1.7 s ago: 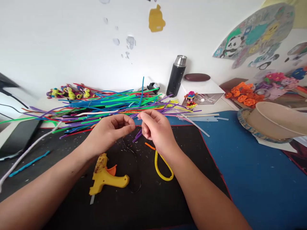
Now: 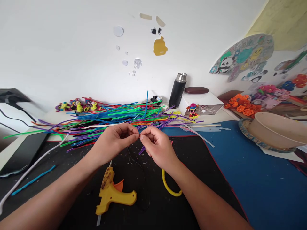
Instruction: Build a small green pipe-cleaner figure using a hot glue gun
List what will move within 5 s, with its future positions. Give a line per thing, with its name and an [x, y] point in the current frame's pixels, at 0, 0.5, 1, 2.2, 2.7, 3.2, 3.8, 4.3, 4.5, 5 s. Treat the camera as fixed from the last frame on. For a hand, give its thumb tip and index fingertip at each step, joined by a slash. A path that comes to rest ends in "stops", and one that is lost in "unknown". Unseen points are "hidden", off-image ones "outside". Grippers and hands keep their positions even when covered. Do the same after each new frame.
left hand: [142, 135]/[138, 138] [142, 136]/[137, 139] [142, 138]/[137, 140] [139, 141]/[136, 142] [138, 143]/[135, 142] [139, 137]/[134, 137] [139, 135]/[132, 137] [139, 136]/[133, 137] [139, 133]/[133, 136] [135, 138]/[137, 140]
right hand: [139, 137]/[141, 138] [138, 138]/[141, 140] [138, 137]/[142, 140] [139, 140]/[140, 143] [137, 141]/[140, 143] [139, 134]/[138, 137] [137, 138]/[138, 143] [141, 129]/[145, 144] [140, 130]/[141, 140] [138, 133]/[143, 140]

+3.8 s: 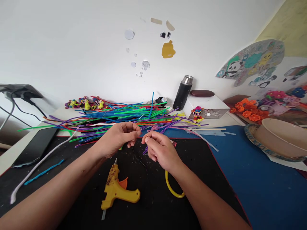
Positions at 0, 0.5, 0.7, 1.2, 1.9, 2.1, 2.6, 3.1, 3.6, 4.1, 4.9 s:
right hand: [143, 138]/[144, 142] [148, 129]/[151, 144] [146, 130]/[147, 140] [145, 132]/[149, 140] [146, 134]/[149, 139] [145, 134]/[148, 139] [144, 135]/[147, 141] [148, 132]/[148, 135] [149, 137]/[151, 141] [146, 134]/[155, 144] [149, 134]/[147, 137]

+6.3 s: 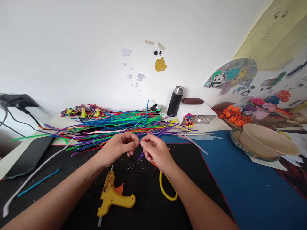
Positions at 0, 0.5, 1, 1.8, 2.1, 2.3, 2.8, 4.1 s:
tiny black pipe-cleaner piece: [140, 142] [136, 136] [139, 143] stops
left hand: [143, 144]/[137, 146] [138, 137]/[133, 141] [141, 144]/[136, 146] [141, 146]/[135, 148] [142, 145]/[136, 147] [142, 145]/[136, 147] [142, 146]/[137, 147] [139, 145]/[135, 146]

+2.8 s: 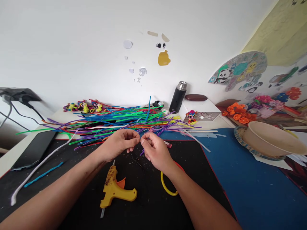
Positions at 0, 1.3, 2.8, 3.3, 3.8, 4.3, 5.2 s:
yellow hot glue gun: [114, 190] [114, 190] [110, 185] [127, 147] [129, 147] [131, 154] [130, 153]
left hand: [144, 141]/[139, 143] [141, 141]/[136, 142] [121, 122]/[117, 125] [111, 133]/[108, 137] [114, 137]/[112, 140] stops
right hand: [138, 140]/[141, 142] [139, 138]/[142, 142] [117, 196]/[119, 184] [128, 150]/[128, 153] [127, 151]/[129, 158] [128, 161]/[132, 166] [127, 159]/[131, 164]

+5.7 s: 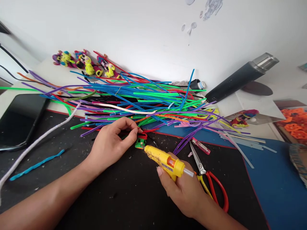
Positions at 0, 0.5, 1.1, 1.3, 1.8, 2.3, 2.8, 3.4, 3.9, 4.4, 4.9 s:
right hand: [157, 166]/[162, 173] [157, 166]/[162, 173] [158, 169]/[162, 175] [157, 168]/[161, 174] [157, 169]/[164, 176] [158, 170]/[163, 177] stops

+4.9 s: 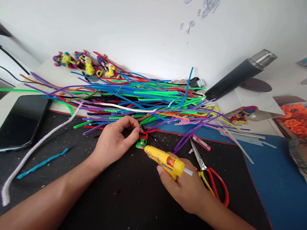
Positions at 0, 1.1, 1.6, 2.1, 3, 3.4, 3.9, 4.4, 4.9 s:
yellow hot glue gun: [167, 162] [168, 162] [168, 162] [169, 162] [168, 162] [165, 176] [135, 214] outside outside
tiny black pipe-cleaner piece: hidden hidden hidden hidden hidden hidden hidden [161, 156] [163, 167]
left hand: [140, 129]/[137, 132] [139, 129]/[137, 132] [139, 129]/[137, 132] [139, 129]/[138, 132] [140, 129]/[138, 131] [140, 129]/[137, 131] [139, 127]/[133, 129] [163, 164]/[152, 162] [164, 174]/[156, 174]
right hand: [160, 167]/[165, 175] [159, 167]/[166, 175] [160, 166]/[167, 176] [160, 167]/[167, 176] [160, 168]/[166, 174] [155, 180]/[164, 181] outside/[138, 199] [167, 169]/[164, 167] [165, 170]/[164, 169]

